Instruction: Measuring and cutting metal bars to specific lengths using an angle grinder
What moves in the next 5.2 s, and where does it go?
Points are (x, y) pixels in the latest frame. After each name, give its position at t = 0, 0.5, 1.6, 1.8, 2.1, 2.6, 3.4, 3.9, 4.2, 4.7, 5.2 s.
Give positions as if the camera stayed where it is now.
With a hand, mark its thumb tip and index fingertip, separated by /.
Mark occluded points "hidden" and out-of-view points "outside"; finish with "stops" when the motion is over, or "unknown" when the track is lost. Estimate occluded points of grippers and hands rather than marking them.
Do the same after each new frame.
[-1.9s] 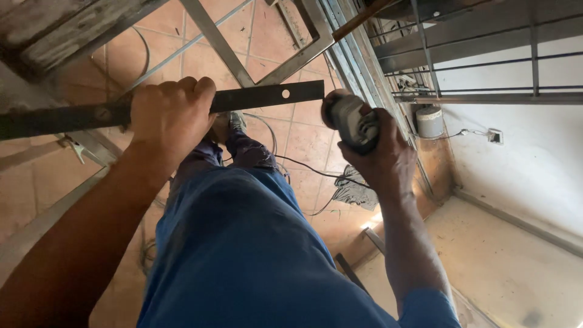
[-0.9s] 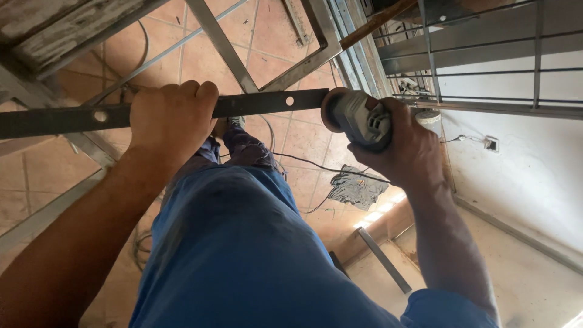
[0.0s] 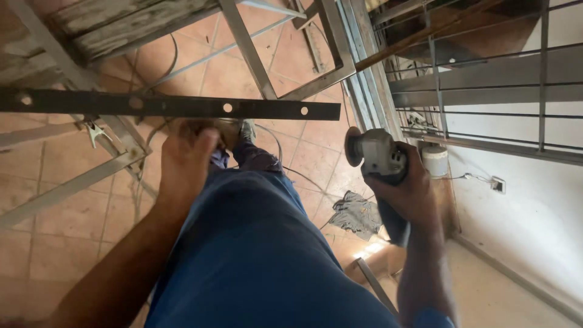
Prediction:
dark flat metal bar with holes: (137, 104) (68, 81) (154, 82) (138, 84) (126, 85) (129, 82) (119, 65) (132, 62) (158, 52) stops
corded angle grinder: (387, 173) (414, 171) (362, 189) (369, 184) (353, 176) (342, 172) (343, 170) (341, 168) (338, 163) (333, 170) (342, 166)
clear safety glasses with black frame: hidden hidden hidden hidden hidden hidden hidden hidden hidden (347, 306) outside
left hand: (234, 132)/(219, 120) (52, 55)/(58, 54) (252, 120)/(234, 79) (241, 116)/(223, 92) (235, 122)/(198, 98) (235, 117)/(232, 80) (235, 97)/(216, 88) (251, 97)/(246, 70) (213, 134)/(197, 101) (76, 57)/(95, 41) outside
right hand: (362, 183)/(389, 148) (407, 168)/(431, 133) (381, 167)/(372, 167) (384, 163)/(384, 172) (374, 172)/(351, 161) (361, 171)/(334, 160) (362, 169)/(335, 156) (360, 166)/(334, 156) (358, 164)/(330, 154) (353, 161)/(332, 151) (364, 164)/(337, 150)

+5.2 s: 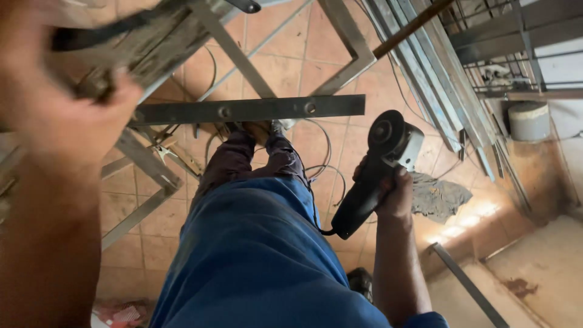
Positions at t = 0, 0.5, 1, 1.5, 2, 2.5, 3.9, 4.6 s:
dark flat metal bar with holes: (138, 115) (138, 115) (165, 119) (135, 121) (128, 116) (130, 117) (134, 118) (123, 122)
corded angle grinder: (375, 175) (380, 179) (383, 186) (389, 189) (398, 187) (396, 187) stops
clear safety glasses with black frame: (114, 41) (151, 49) (167, 54) stops
left hand: (105, 53)/(55, 66) (156, 47)/(167, 51) (219, 108)/(207, 104) (224, 131)/(222, 98) (249, 130)/(240, 93) (246, 131)/(249, 92) (253, 133)/(255, 93) (208, 78)/(188, 25)
right hand: (401, 171)/(368, 155) (407, 174)/(374, 155) (409, 180)/(379, 159) (416, 185)/(385, 164) (423, 165)/(388, 170) (420, 163)/(379, 166) (420, 166)/(379, 169) (429, 163)/(411, 187)

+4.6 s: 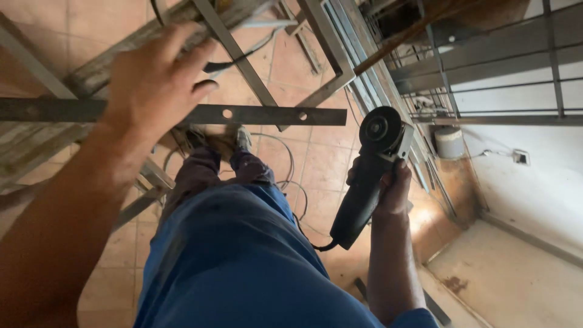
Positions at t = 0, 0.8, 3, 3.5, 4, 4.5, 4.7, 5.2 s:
corded angle grinder: (372, 178) (350, 231) (390, 159) (379, 187) (374, 183) stops
clear safety glasses with black frame: (187, 53) outside hidden hidden hidden hidden hidden hidden
left hand: (215, 78)/(207, 29) outside unknown
right hand: (400, 159)/(385, 180) (377, 232)/(350, 207) (407, 144)/(400, 155) (406, 169)/(368, 167) (396, 164)/(362, 166) (392, 170)/(361, 170) (393, 170)/(363, 168) (389, 167)/(359, 166)

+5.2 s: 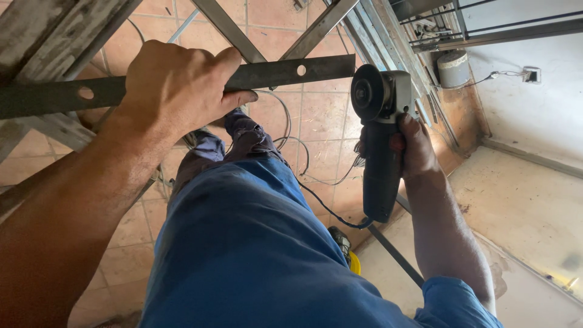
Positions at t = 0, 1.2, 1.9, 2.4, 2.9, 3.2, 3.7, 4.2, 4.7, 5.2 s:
right hand: (405, 118)/(366, 120) (406, 117)/(369, 118) (406, 115)/(366, 124) (410, 113)/(367, 121) (410, 112)/(367, 121) (409, 113)/(367, 122) (409, 110)/(367, 118) stops

